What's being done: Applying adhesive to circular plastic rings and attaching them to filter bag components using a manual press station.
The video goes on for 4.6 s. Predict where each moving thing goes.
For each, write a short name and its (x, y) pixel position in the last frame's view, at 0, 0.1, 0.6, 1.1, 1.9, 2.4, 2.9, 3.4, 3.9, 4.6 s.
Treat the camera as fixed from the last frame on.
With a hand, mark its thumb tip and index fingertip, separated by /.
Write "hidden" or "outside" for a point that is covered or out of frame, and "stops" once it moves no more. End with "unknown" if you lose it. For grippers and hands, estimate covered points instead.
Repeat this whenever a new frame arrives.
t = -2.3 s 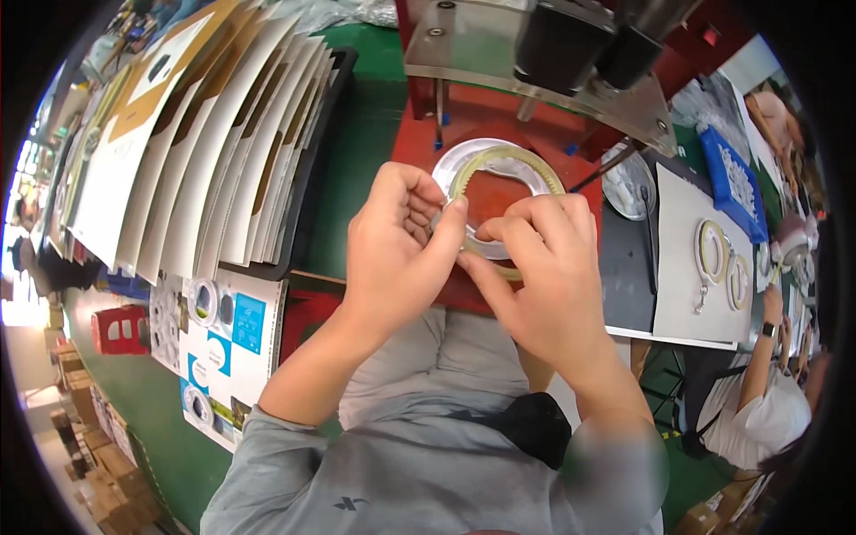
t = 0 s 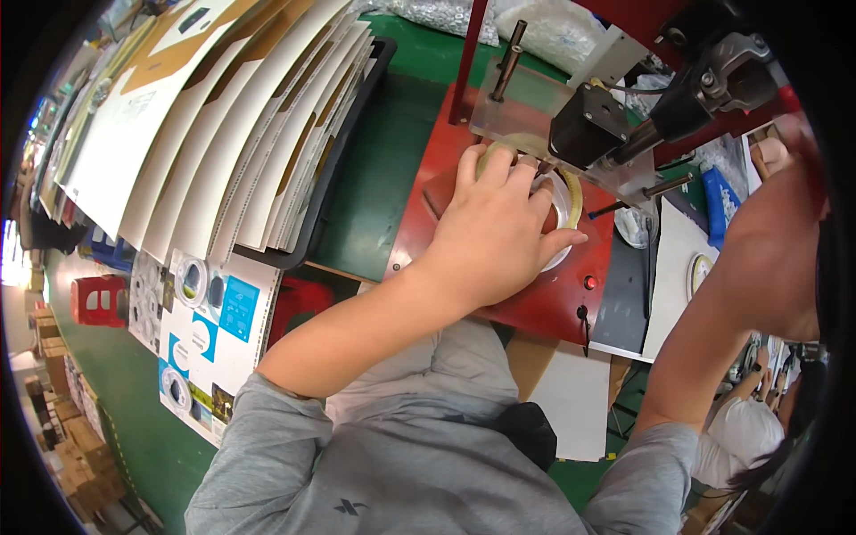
yellowish toothed ring with metal clasp: (527, 190) (522, 190) (530, 192) (530, 192) (529, 193) (529, 193) (527, 192) (530, 192) (540, 196) (531, 212)
left hand: (565, 239)/(548, 189) (551, 241)/(544, 194) (419, 220)/(411, 184) (419, 230)/(405, 184) (500, 257)/(508, 241) (490, 261)/(498, 249) (478, 250)/(481, 239) (469, 273)/(484, 253) (467, 272)/(491, 243) (485, 209)/(485, 193)

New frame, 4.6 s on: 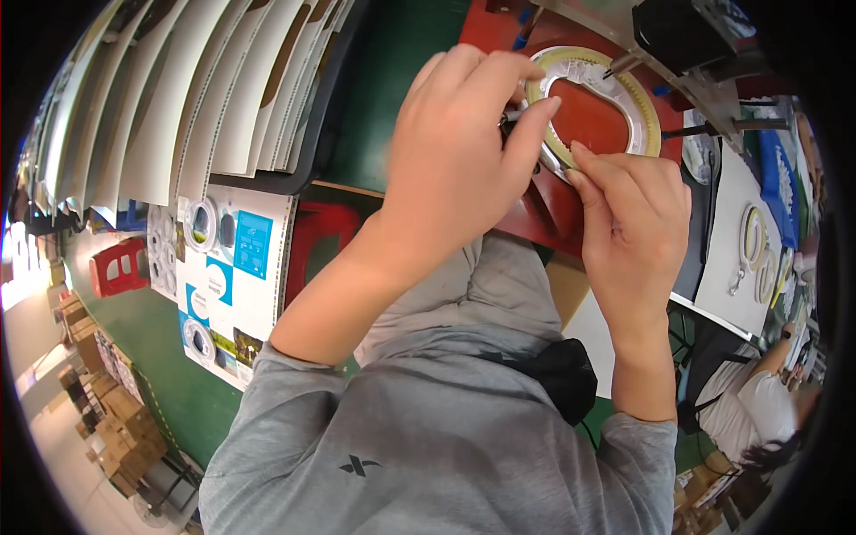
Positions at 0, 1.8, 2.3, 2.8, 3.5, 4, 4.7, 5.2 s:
yellowish toothed ring with metal clasp: (593, 116) (580, 117) (568, 112) (602, 271) (746, 294) (749, 271) (767, 263) (767, 263)
white plastic ring housing: (588, 120) (581, 120) (571, 117) (599, 244) (744, 295) (746, 273) (767, 265) (767, 265)
left hand: (538, 106)/(537, 85) (548, 85)/(530, 49) (527, 89)/(503, 85) (520, 335)/(530, 272) (556, 355)/(564, 344) (528, 305)/(528, 305) (509, 290)/(507, 295) (246, 253)/(228, 253)

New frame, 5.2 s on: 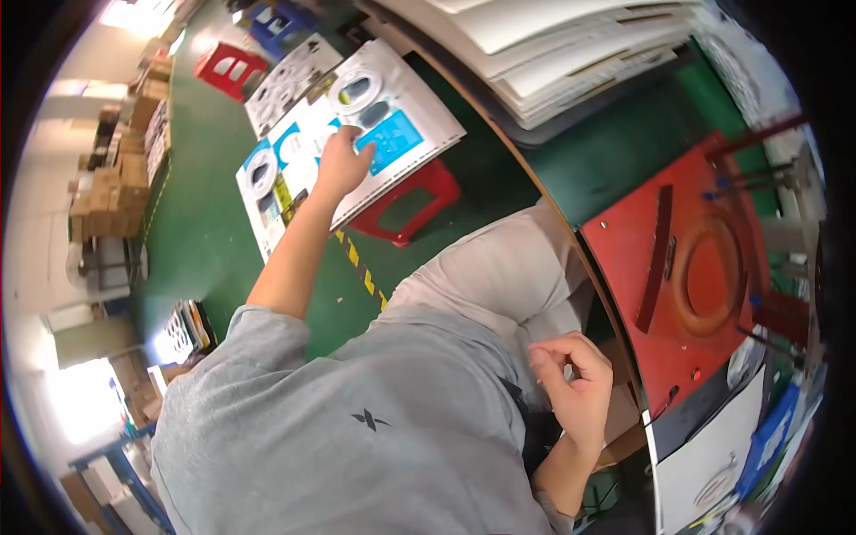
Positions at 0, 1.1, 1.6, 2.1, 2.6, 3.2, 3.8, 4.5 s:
white plastic ring housing: (356, 91) (508, 223) (726, 284) (712, 283) stops
yellowish toothed ring with metal clasp: hidden hidden hidden hidden hidden outside (517, 265) (573, 335)
left hand: (375, 146)/(359, 133) (456, 167)/(476, 128) (677, 310)/(702, 312) (659, 318)/(694, 318) unknown
right hand: (533, 361)/(534, 356) (531, 358)/(529, 345) (661, 377)/(666, 367) (653, 324)/(701, 292) (563, 350)/(578, 329) (522, 333)/(522, 321) (478, 315)/(491, 294) (589, 363)/(579, 361)

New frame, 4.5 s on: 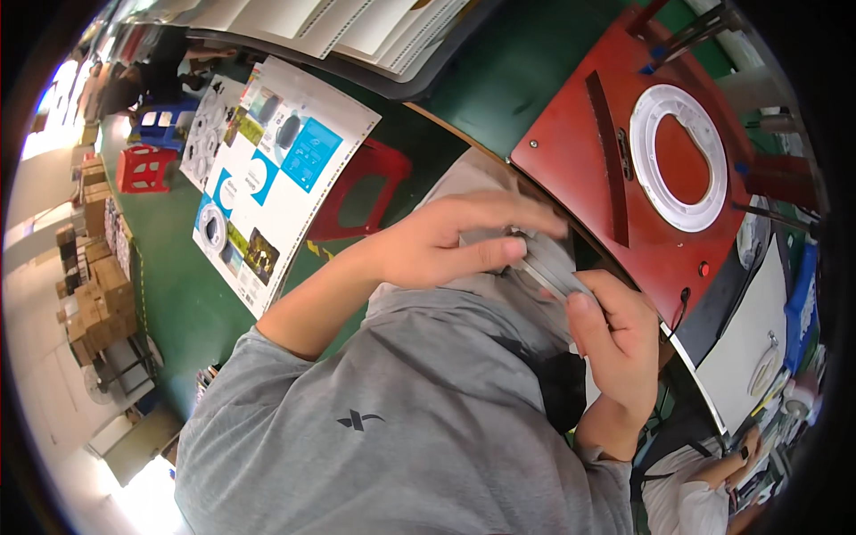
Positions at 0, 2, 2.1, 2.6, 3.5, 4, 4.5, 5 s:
yellowish toothed ring with metal clasp: (546, 267) (656, 319) (666, 337) (617, 311) (602, 295) (648, 343) (666, 326) (645, 325)
black applicator brush: (742, 296) (742, 296) (742, 296) (742, 296) (755, 255) (746, 323) (710, 301) (716, 350)
left hand: (518, 253)/(546, 223) (619, 300)/(646, 278) (628, 326)/(656, 294) (579, 293)/(609, 272) (561, 276)/(583, 248) (635, 273)/(686, 259) (626, 224)/(702, 227) (619, 258)/(671, 246)
right hand: (568, 294)/(560, 295) (718, 348)/(691, 343) (722, 364)/(701, 345) (755, 312)/(751, 307) (755, 281)/(755, 274) (740, 359)/(738, 339) (719, 359)/(736, 339) (719, 435)/(743, 397)

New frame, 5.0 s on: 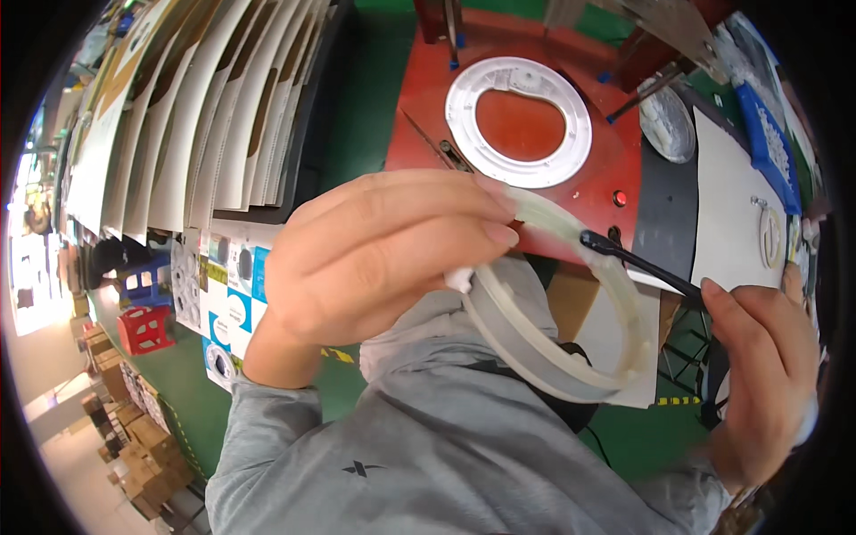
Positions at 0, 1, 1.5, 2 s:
yellowish toothed ring with metal clasp: (551, 294) (520, 251) (545, 152) (523, 93)
black applicator brush: (653, 269) (694, 182) stops
left hand: (465, 258)/(478, 225) (414, 226)/(438, 178) (499, 150)/(479, 115) (489, 113)/(462, 118)
right hand: (717, 347)/(718, 293) (700, 208)/(705, 197) (529, 213)/(545, 174) (538, 155)/(542, 134)

